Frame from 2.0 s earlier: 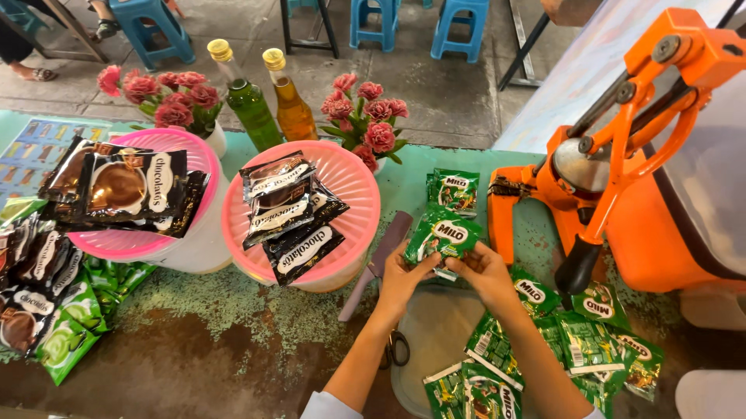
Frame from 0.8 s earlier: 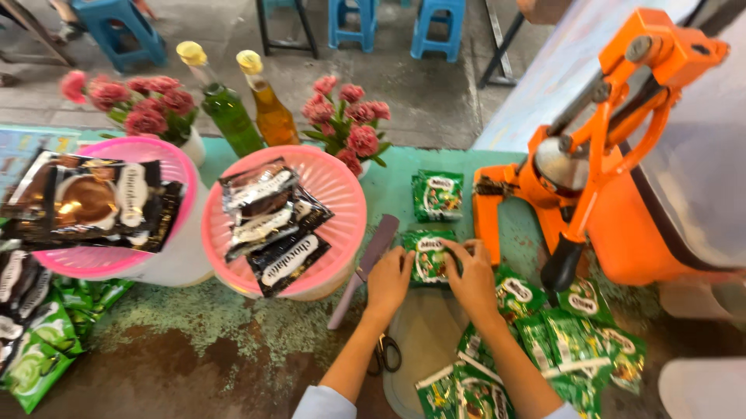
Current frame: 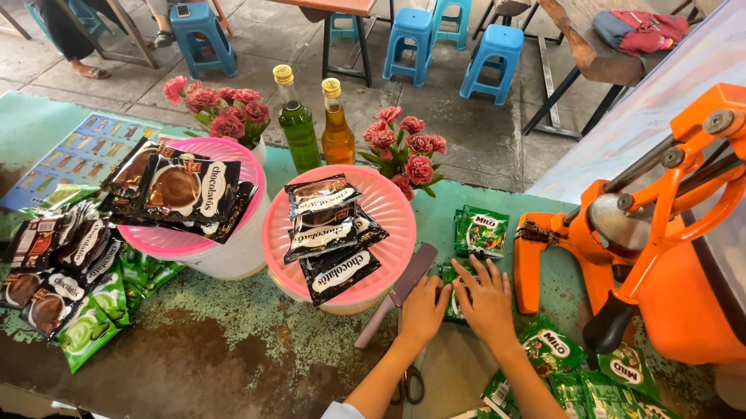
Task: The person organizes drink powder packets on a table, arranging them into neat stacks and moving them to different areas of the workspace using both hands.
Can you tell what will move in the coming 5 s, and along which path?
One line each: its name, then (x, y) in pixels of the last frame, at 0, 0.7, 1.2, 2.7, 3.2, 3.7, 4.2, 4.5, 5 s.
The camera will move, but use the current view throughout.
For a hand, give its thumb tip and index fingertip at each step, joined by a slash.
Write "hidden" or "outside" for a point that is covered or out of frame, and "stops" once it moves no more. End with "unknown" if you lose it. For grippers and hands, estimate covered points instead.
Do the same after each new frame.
stack of green Milo packets: (455, 291) (456, 288) (456, 290) (470, 301) (471, 295) stops
left hand: (448, 287)/(439, 290) (448, 286)/(439, 293) (448, 287)/(438, 293) (469, 298)/(445, 278) (463, 308)/(455, 273) (461, 312)/(456, 276) (466, 315)/(456, 272) (472, 324)/(464, 276) (473, 311)/(448, 271)
right hand: (456, 285)/(455, 262) (455, 285)/(451, 264) (455, 285)/(451, 265) (470, 305)/(476, 287) (468, 310)/(487, 282) (469, 311)/(488, 278) (468, 313)/(482, 282) (472, 302)/(480, 289) (487, 272)/(497, 286)

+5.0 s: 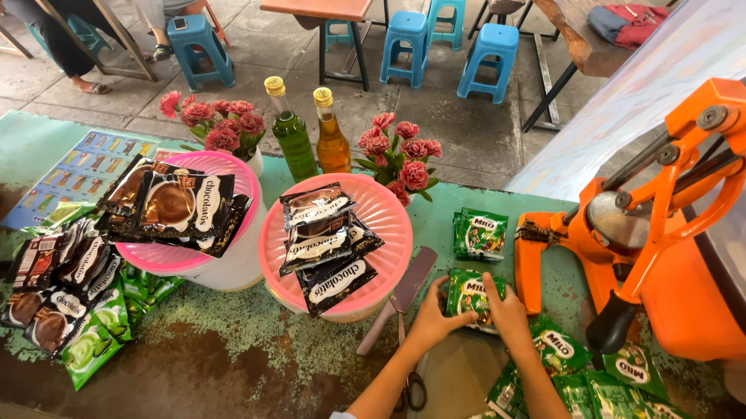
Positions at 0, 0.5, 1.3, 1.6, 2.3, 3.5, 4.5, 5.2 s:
stack of green Milo packets: (473, 299) (454, 295) (455, 298) (475, 305) (481, 294) (482, 297) (469, 330) (481, 294)
left hand: (474, 318)/(447, 277) (450, 300)/(441, 283) (453, 294)/(442, 284) (476, 306)/(443, 298) (486, 295)/(456, 278) (484, 294)/(452, 274) (471, 317)/(456, 307) (483, 282)/(462, 276)
right hand: (486, 277)/(498, 290) (457, 291)/(460, 270) (460, 291)/(459, 269) (494, 304)/(507, 288) (492, 297)/(507, 279) (520, 350)/(515, 328) (481, 302)/(477, 315) (488, 277)/(507, 274)

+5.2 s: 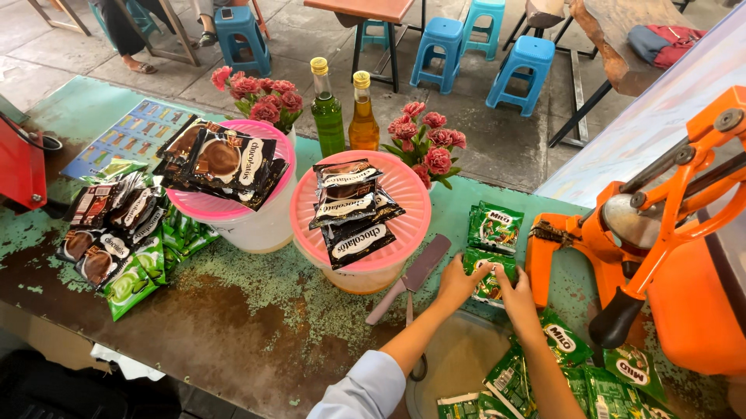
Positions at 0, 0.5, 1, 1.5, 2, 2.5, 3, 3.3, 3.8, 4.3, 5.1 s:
green Milo packet: (458, 409) (458, 409) (458, 409) (458, 409) (458, 409) (458, 409) (458, 409) (458, 409) (452, 391) (484, 385) (465, 349)
loose pile of green Milo packets: (580, 382) (580, 382) (580, 382) (580, 382) (580, 382) (564, 377) (561, 382) (558, 380) (559, 392) (569, 385) (578, 386)
left hand: (493, 266)/(473, 261) (496, 263)/(468, 250) (495, 265)/(465, 250) (493, 265)/(458, 246) (493, 310)/(469, 273) (526, 412)/(551, 392) outside outside/(526, 418) outside/(527, 402) (494, 418)/(498, 350) (475, 375)/(464, 320)
right hand: (498, 264)/(517, 265) (499, 271)/(511, 262) (502, 270)/(508, 263) (501, 271)/(521, 267) (514, 405)/(499, 337) (559, 381)/(575, 358) (568, 388)/(597, 372) (561, 373)/(588, 365) (556, 374)/(584, 367) (567, 382)/(576, 363) (469, 344)/(473, 318)

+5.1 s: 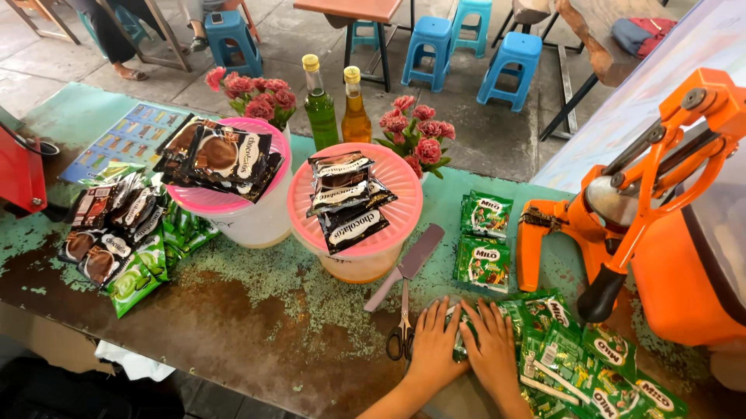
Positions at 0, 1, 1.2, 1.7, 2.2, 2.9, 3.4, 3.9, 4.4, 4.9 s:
green Milo packet: hidden hidden hidden hidden (478, 275) (484, 257) stops
green Milo packet: (459, 331) (455, 313) (451, 312) (447, 310) (456, 327) (456, 327) (456, 327) (450, 306) (450, 314) (451, 322)
left hand: (470, 357)/(457, 304) (456, 305)/(430, 278) (454, 307)/(435, 291) (450, 300)/(436, 273) (460, 280)/(450, 264) (469, 259)/(457, 243) (466, 259)/(451, 241) (435, 293)/(427, 266) (440, 304)/(439, 281) (442, 303)/(442, 279)
right hand: (464, 327)/(466, 302) (493, 323)/(502, 302) (462, 313)/(468, 291) (454, 310)/(463, 289) (484, 293)/(499, 274) (489, 263)/(512, 248) (489, 264)/(518, 253) (436, 326)/(443, 293) (440, 321)/(447, 294) (455, 315)/(462, 290)

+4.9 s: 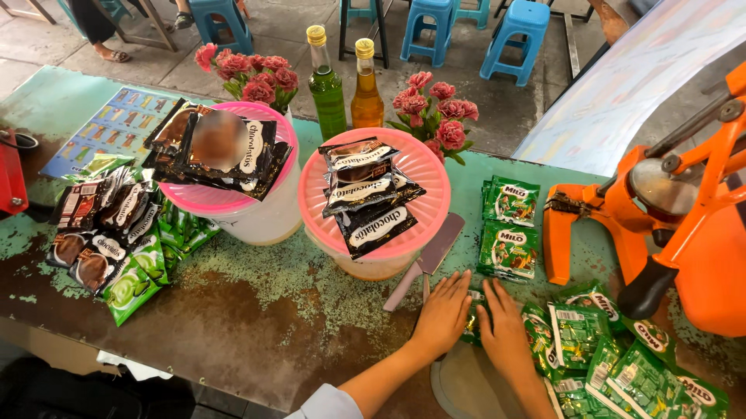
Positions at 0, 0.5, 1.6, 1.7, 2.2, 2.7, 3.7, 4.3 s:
green Milo packet: (473, 314) (480, 317) (480, 308) (478, 309) (475, 309) (483, 297) (464, 301) (471, 303)
green Milo packet: (537, 338) (537, 338) (537, 338) (537, 338) (537, 338) (537, 338) (518, 326) (526, 330)
left hand: (469, 299)/(467, 272) (472, 303)/(475, 283) (478, 307)/(476, 295) (477, 305)/(476, 297) (455, 318)/(469, 308) (482, 323)/(477, 291) (503, 323)/(497, 288) (511, 334)/(502, 295)
right hand: (480, 309)/(487, 283) (473, 315)/(478, 281) (495, 308)/(491, 298) (495, 310)/(492, 298) (500, 327)/(496, 316) (485, 327)/(486, 297) (504, 345)/(514, 306) (511, 348)/(513, 314)

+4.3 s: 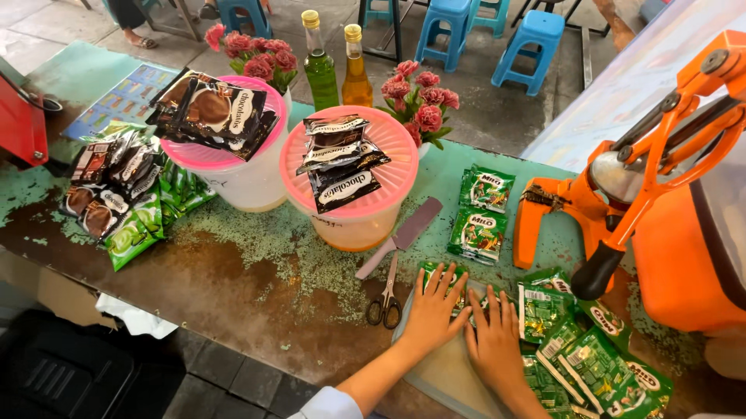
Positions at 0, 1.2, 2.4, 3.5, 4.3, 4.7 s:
green Milo packet: (441, 283) (432, 278) (441, 280) (428, 288) (434, 287) (445, 305)
green Milo packet: (486, 310) (473, 299) (437, 287) (470, 300) (472, 289) (474, 283)
left hand: (469, 309)/(464, 273) (454, 304)/(450, 274) (410, 270)/(408, 243) (458, 284)/(448, 252) (466, 293)/(463, 262) (457, 274)/(460, 264)
right hand: (467, 323)/(473, 291) (461, 318)/(467, 284) (424, 300)/(425, 270) (461, 316)/(461, 277) (500, 305)/(486, 298) (497, 274)/(489, 257)

